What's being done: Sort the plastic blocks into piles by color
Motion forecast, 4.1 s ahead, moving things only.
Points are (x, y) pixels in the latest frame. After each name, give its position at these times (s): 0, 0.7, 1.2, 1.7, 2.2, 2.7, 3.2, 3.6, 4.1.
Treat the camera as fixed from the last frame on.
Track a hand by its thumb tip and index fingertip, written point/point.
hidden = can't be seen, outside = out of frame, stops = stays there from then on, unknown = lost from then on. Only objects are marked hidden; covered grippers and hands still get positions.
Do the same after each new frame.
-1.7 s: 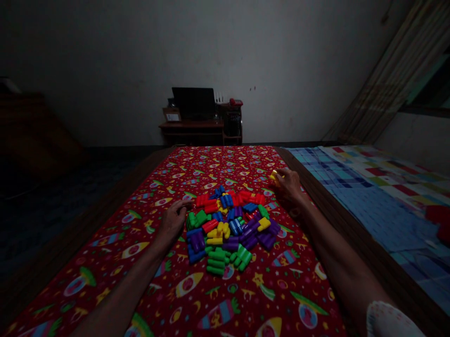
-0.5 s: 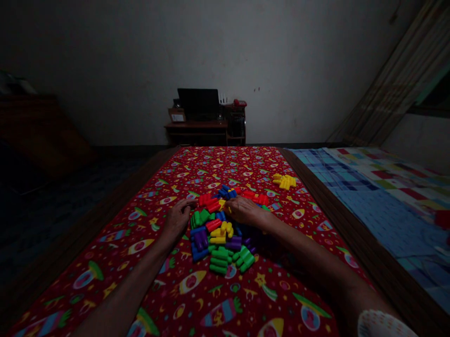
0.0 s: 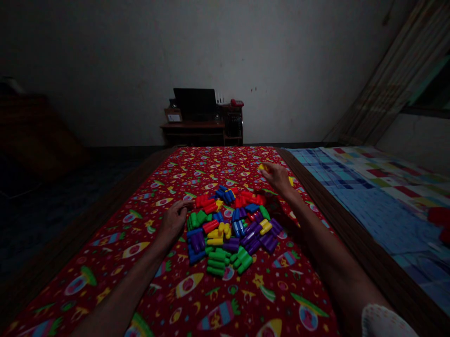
yellow plastic block: (219, 204) (235, 187) (246, 176) hidden hidden hidden hidden hidden hidden
yellow plastic block: hidden hidden (233, 195) (233, 195) (230, 196) (268, 174) hidden hidden hidden
right hand: (262, 172)/(261, 166) (219, 207)/(219, 208) (246, 180)/(243, 171) (268, 169)/(266, 164) (234, 202)/(225, 196) (270, 178)/(267, 171) (288, 189)/(288, 189) (266, 231)/(259, 221) (275, 227)/(270, 221)

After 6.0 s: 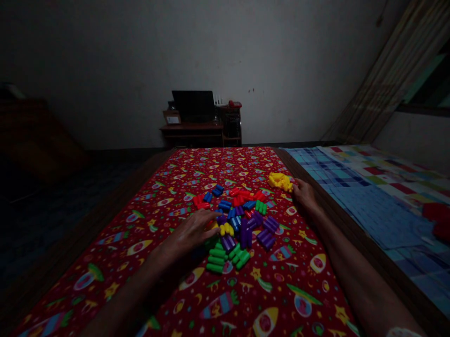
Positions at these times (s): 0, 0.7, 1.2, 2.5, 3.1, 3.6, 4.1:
yellow plastic block: (226, 229) (224, 221) (292, 177) hidden hidden hidden hidden
yellow plastic block: (214, 227) (216, 216) (217, 212) (289, 180) (288, 184) hidden hidden
left hand: (218, 228)/(223, 219) (219, 211)/(219, 203) (219, 210)/(218, 203) (186, 198)/(190, 192) (189, 205)/(195, 202) stops
right hand: (293, 185)/(291, 180) (231, 223)/(228, 223) (296, 179)/(294, 176) (292, 179)/(293, 173) (294, 181)/(286, 171) (287, 198)/(291, 191) (285, 184)/(287, 178)

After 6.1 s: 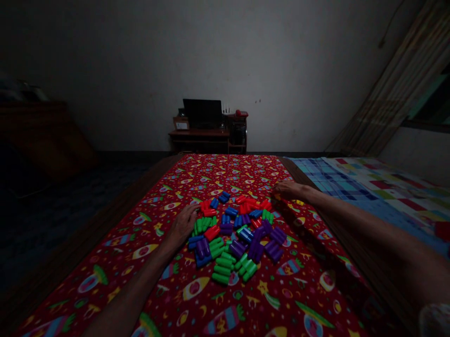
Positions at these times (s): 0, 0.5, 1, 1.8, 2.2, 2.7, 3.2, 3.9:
red plastic block: hidden hidden hidden (239, 204) (235, 198) (253, 195) (255, 189) (255, 189)
red plastic block: hidden hidden hidden hidden (236, 218) (236, 218) (235, 211) (253, 195)
red plastic block: (212, 232) (212, 232) (212, 232) (208, 233) (201, 237) stops
purple plastic block: hidden hidden hidden (273, 255) (270, 281) stops
heap of mixed-color plastic blocks: (236, 239) (236, 239) (236, 239) (227, 242) (223, 248) (227, 249) stops
right hand: (279, 193)/(275, 197) (288, 191)/(281, 195) (269, 204)/(262, 203) (244, 204)/(235, 200) (234, 201)/(231, 193) (253, 191)/(253, 187) (237, 216)/(234, 211) (223, 214)/(220, 209)

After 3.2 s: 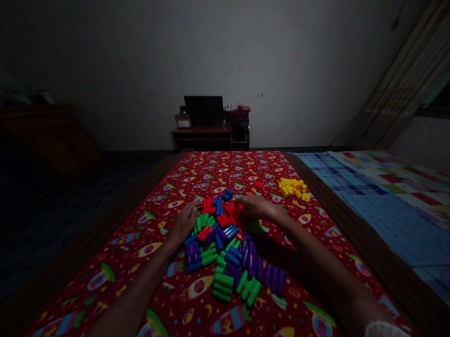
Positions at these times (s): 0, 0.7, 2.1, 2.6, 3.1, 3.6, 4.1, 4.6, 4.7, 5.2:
red plastic block: (238, 208) (256, 191) hidden hidden hidden hidden hidden hidden hidden hidden
red plastic block: (224, 221) (224, 221) (239, 192) (255, 185) hidden hidden hidden hidden hidden hidden
red plastic block: (209, 210) (209, 210) (207, 211) (205, 211) (215, 211) (255, 189) hidden hidden hidden hidden
red plastic block: (208, 202) (208, 202) (208, 202) (208, 202) (208, 202) (209, 201) (217, 194) (255, 184) (255, 184) hidden
red plastic block: hidden hidden (238, 217) (238, 217) (238, 217) (238, 217) (238, 217) (238, 217) (238, 217) (230, 202)
left hand: (195, 207)/(202, 205) (196, 207)/(202, 206) (205, 210)/(207, 209) (208, 211)/(206, 207) (215, 209)/(211, 201) (207, 201)/(207, 197) (219, 199)/(216, 188) (231, 217)/(236, 209) (228, 215)/(233, 208) (231, 212)/(231, 204)
right hand: (240, 213)/(237, 208) (226, 212)/(223, 206) (237, 195)/(232, 188) (248, 186)/(245, 183) (220, 214)/(218, 214) (255, 187)/(255, 187) (225, 198)/(220, 191) (259, 180)/(257, 179) (260, 179)/(259, 177) (233, 203)/(225, 199)

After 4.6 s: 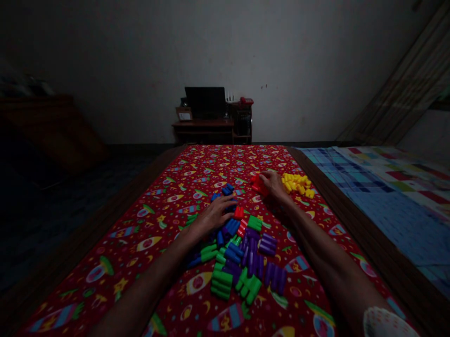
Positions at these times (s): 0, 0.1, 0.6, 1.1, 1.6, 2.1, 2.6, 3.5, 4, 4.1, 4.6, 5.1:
red plastic block: (238, 213) (238, 213) (231, 198) (261, 179) hidden hidden hidden hidden hidden hidden hidden hidden
red plastic block: (204, 232) (204, 232) (204, 232) (204, 232) (204, 219) (221, 200) (265, 173) hidden hidden hidden hidden hidden
red plastic block: (243, 227) (243, 227) (243, 227) (243, 227) (243, 227) (243, 227) (243, 227) (242, 224) (233, 200) (247, 179) (269, 181) hidden
left hand: (231, 213)/(237, 205) (229, 211)/(234, 204) (231, 208)/(232, 199) (222, 210)/(221, 207) (207, 223)/(211, 221) (224, 200)/(223, 190) (231, 219)/(238, 211) (241, 228)/(246, 212) (228, 203)/(225, 186) (224, 200)/(224, 186) (220, 202)/(229, 197) (215, 201)/(223, 196)
right hand: (261, 175)/(259, 175) (262, 175)/(261, 173) (234, 198)/(226, 195) (262, 178)/(262, 179) (270, 180)/(272, 181) (224, 206)/(221, 200) (265, 173)/(264, 175) (265, 180)/(264, 186) (240, 195)/(236, 196) (253, 177)/(249, 177) (275, 176)/(272, 178) (257, 188)/(261, 171)

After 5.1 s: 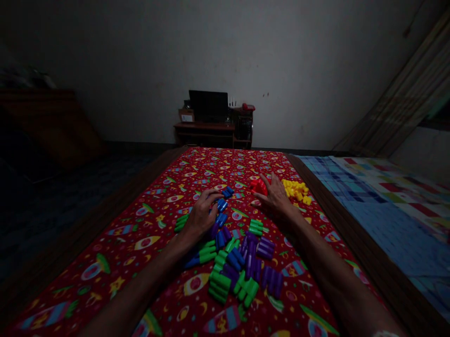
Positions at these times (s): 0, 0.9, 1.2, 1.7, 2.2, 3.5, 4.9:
purple plastic block: (272, 282) (272, 282) (272, 282) (272, 283) hidden (304, 213) (308, 216)
heap of mixed-color plastic blocks: (231, 256) (231, 256) (229, 252) (220, 258) (213, 246) (202, 233) (201, 232)
left hand: (216, 203)/(224, 198) (215, 203)/(222, 198) (199, 195)/(205, 191) (212, 208)/(217, 204) (236, 312)/(255, 290) (186, 215)/(192, 211) (184, 216)/(190, 210)
right hand: (257, 192)/(261, 176) (253, 187)/(257, 176) (233, 189)/(233, 180) (217, 217)/(210, 211) (255, 287)/(249, 246) (305, 216)/(301, 214) (235, 220)/(231, 215)

